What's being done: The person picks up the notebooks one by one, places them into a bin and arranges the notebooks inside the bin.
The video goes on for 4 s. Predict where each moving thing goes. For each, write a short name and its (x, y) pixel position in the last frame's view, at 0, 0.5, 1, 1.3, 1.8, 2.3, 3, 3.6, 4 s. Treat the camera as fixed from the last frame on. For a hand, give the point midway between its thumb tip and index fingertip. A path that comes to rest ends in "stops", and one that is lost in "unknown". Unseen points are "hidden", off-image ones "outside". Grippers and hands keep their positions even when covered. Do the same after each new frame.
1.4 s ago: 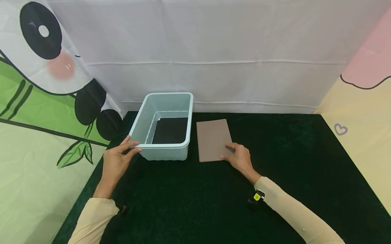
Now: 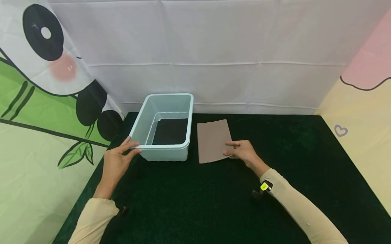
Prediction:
tan notebook: (214, 141) (215, 139) (218, 137) (220, 137) (225, 131) (227, 124) (219, 110) (191, 107) (181, 108)
right hand: (219, 148) (220, 144) (224, 141) (227, 140) (233, 134) (237, 127) (232, 113) (204, 106) (191, 107)

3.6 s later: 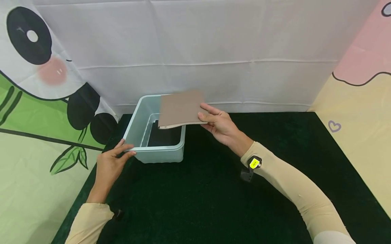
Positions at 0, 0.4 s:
tan notebook: (182, 110) (172, 111)
right hand: (195, 109) (182, 110)

